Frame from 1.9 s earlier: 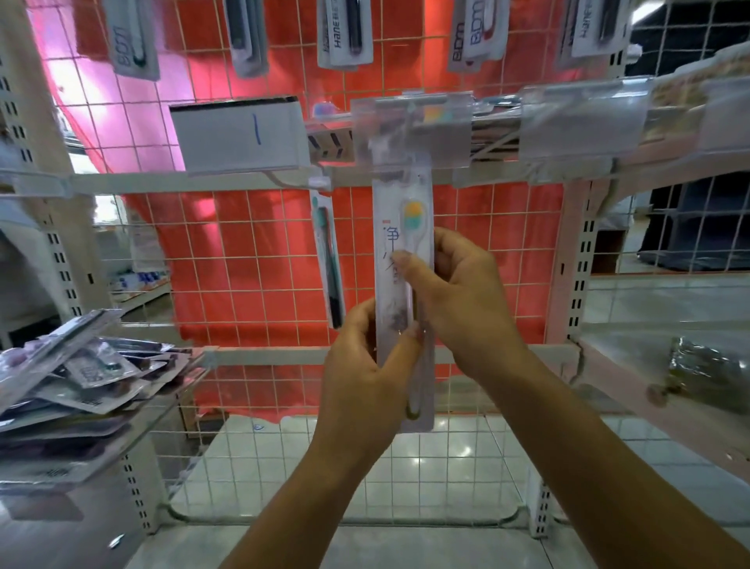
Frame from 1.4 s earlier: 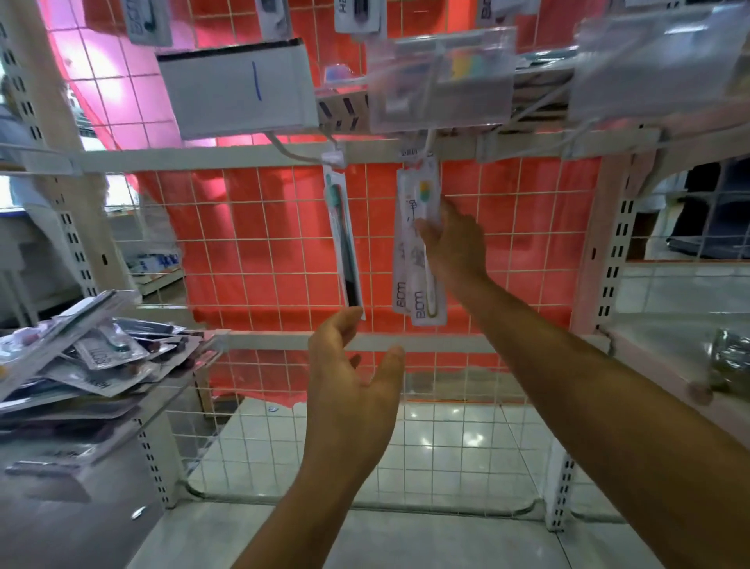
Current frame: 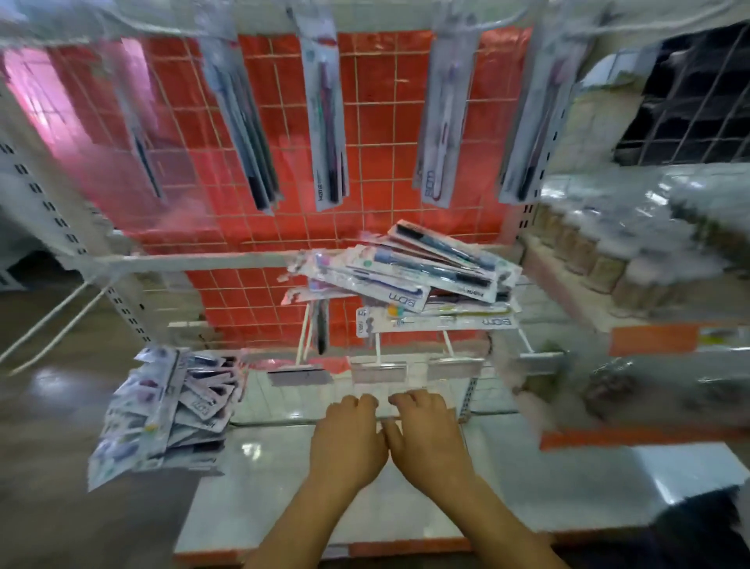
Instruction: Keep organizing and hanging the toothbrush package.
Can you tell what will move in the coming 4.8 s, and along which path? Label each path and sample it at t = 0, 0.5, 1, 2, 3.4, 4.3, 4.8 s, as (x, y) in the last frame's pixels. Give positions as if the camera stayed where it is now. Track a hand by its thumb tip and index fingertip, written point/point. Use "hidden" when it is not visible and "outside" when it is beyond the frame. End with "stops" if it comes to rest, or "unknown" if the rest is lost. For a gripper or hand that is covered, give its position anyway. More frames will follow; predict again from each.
blue Haner toothbrush pack: (422, 271) (422, 271) (410, 260) (415, 249) (436, 227) (419, 226) (416, 228)
BDM toothbrush pack with pink-blue bristles: (366, 283) (366, 283) (369, 279) (368, 279) (355, 274) (352, 262) (359, 268)
left hand: (382, 417)/(376, 395) (397, 360)/(384, 328) (373, 265)/(336, 269) (384, 265)/(364, 266) (361, 266)/(341, 254) (357, 260)/(347, 241) (355, 266)/(361, 249)
right hand: (385, 409)/(387, 384) (411, 337)/(412, 319) (439, 272)/(440, 250) (442, 269)/(431, 250) (457, 248)/(447, 230) (427, 247)/(426, 229) (415, 236)/(414, 230)

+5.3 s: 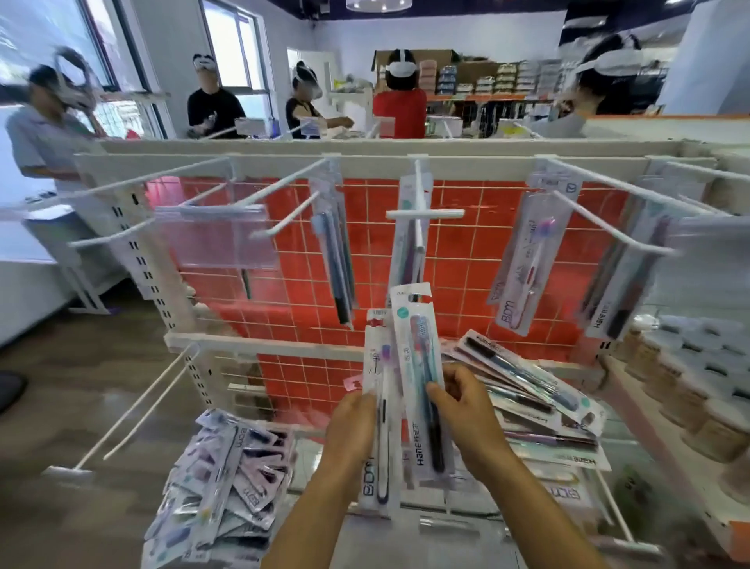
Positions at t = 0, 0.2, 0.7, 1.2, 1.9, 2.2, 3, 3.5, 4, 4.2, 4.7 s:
blue Haner toothbrush pack: (422, 381) (391, 371) (345, 358) (308, 316) (337, 283) (343, 251) (338, 255) stops
BDM toothbrush pack with pink-blue bristles: (380, 408) (348, 397) (291, 374) (269, 370) (252, 364) (239, 372) (233, 392) (220, 387) (238, 414) (238, 406) (266, 405)
left hand: (372, 387)/(388, 395) (347, 373)/(358, 389) (283, 359)/(299, 369) (261, 359)/(272, 378) (245, 351)/(261, 364) (232, 360)/(250, 372) (223, 373)/(241, 372) (210, 371)/(227, 367) (225, 396)/(243, 391) (227, 395)/(243, 390) (252, 397)/(269, 396)
right hand: (426, 379)/(422, 373) (392, 373)/(390, 365) (335, 374)/(328, 358) (283, 346)/(279, 332) (319, 298)/(317, 294) (329, 269)/(325, 283) (265, 359)/(255, 368) (231, 376)/(225, 371) (247, 401)/(242, 401) (246, 398)/(241, 398) (278, 396)/(267, 398)

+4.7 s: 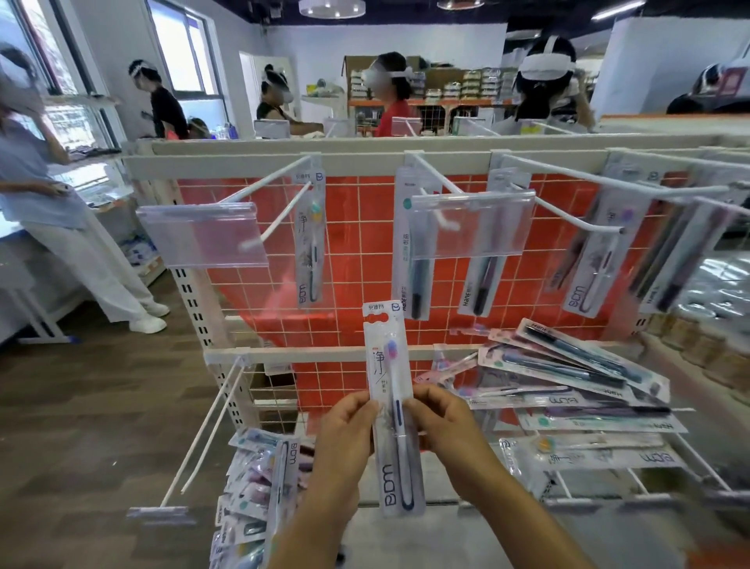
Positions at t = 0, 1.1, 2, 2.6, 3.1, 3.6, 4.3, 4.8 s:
BDM toothbrush pack with pink-blue bristles: (393, 407) (513, 426) (556, 493) outside outside outside outside (610, 543)
left hand: (376, 401)/(393, 398) (491, 419)/(510, 415) (536, 487)/(550, 476) outside unknown
right hand: (402, 396)/(390, 400) (515, 413)/(499, 402) (566, 480)/(553, 471) outside unknown

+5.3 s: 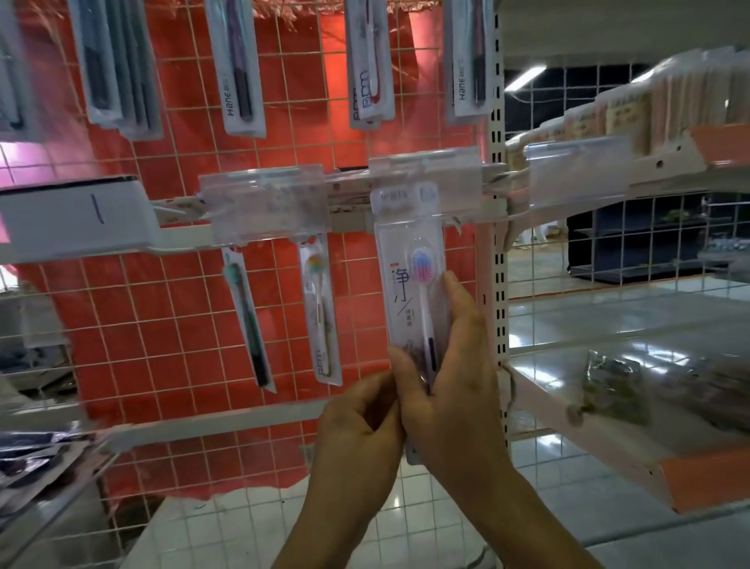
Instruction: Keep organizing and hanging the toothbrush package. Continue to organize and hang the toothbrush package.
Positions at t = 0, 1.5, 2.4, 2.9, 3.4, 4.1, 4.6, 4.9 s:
BDM toothbrush pack with pink-blue bristles: (417, 323) (373, 298) hidden hidden hidden hidden hidden hidden
purple Haner toothbrush pack: (402, 170) (402, 170) (402, 170) (402, 170) (384, 173) (379, 196) (392, 190) (428, 155)
BDM toothbrush pack with yellow-green handle: (363, 151) (363, 151) (363, 151) (363, 151) (363, 151) (345, 168) (365, 137) (376, 142)
left hand: (415, 384)/(437, 370) (328, 440)/(319, 412) (298, 283)/(329, 254) (331, 101)/(347, 111) (383, 144)/(360, 196) (343, 141)/(345, 189) (329, 135)/(321, 133) (337, 138)/(326, 140)
right hand: (392, 348)/(443, 275) (379, 341)/(414, 312) (317, 292)/(301, 286) (364, 104)/(353, 105) (402, 156)/(394, 166) (387, 178)/(393, 190) (394, 188)/(385, 183) (436, 155)/(434, 147)

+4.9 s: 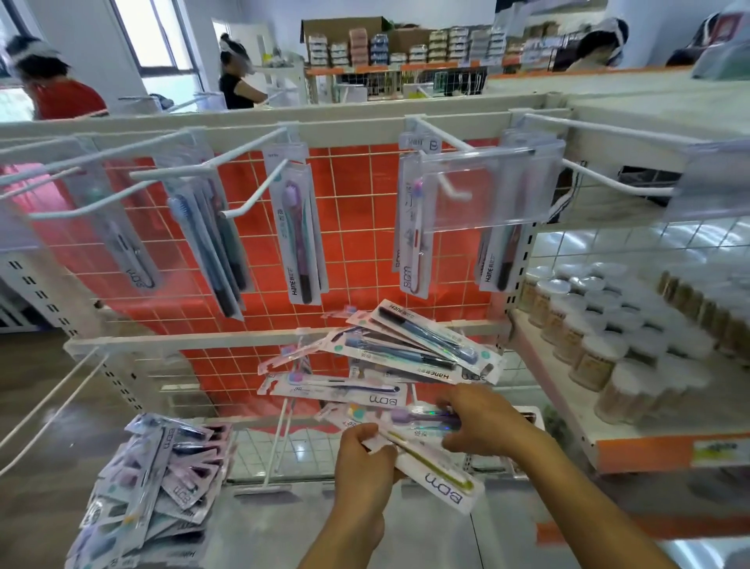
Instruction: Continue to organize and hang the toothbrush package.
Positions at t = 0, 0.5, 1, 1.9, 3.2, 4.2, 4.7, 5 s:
purple Haner toothbrush pack: (439, 420) (454, 412) (426, 393) (307, 339) (260, 298) (302, 226) stops
BDM toothbrush pack with yellow-green handle: (407, 455) (401, 453) (359, 437) (261, 390) (264, 370) (248, 365) (247, 367) (266, 367)
left hand: (386, 453)/(378, 426) (377, 450)/(363, 420) (345, 440)/(344, 413) (248, 379)/(257, 378) (248, 362)/(259, 357) (229, 359)/(240, 356) (226, 359)/(237, 356) (245, 358)/(257, 350)
right hand: (442, 437)/(444, 420) (453, 436)/(444, 397) (421, 388)/(411, 368) (313, 346)/(307, 333) (268, 332)/(256, 319) (309, 242)/(308, 239) (311, 299)/(311, 303) (272, 342)/(256, 346)

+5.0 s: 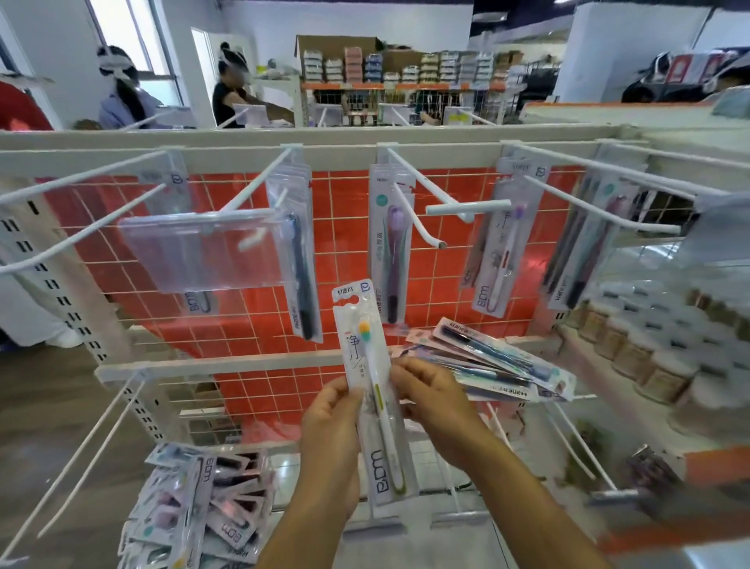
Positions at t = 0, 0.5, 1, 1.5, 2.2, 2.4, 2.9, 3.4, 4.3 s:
BDM toothbrush pack with yellow-green handle: (375, 393) (395, 394) (320, 409) (244, 419) (229, 428) (231, 425) (201, 450) (211, 465) (245, 489)
left hand: (363, 386)/(375, 376) (386, 390)/(400, 374) (311, 402)/(324, 392) (225, 413)/(244, 403) (208, 421)/(229, 410) (210, 417)/(228, 408) (188, 404)/(210, 401) (183, 417)/(210, 408) (223, 439)/(248, 432)
right hand: (388, 367)/(369, 372) (402, 388)/(390, 381) (329, 401)/(316, 392) (255, 406)/(241, 402) (243, 415)/(226, 415) (245, 411)/(230, 410) (220, 441)/(210, 435) (226, 447)/(220, 450) (257, 483)/(241, 482)

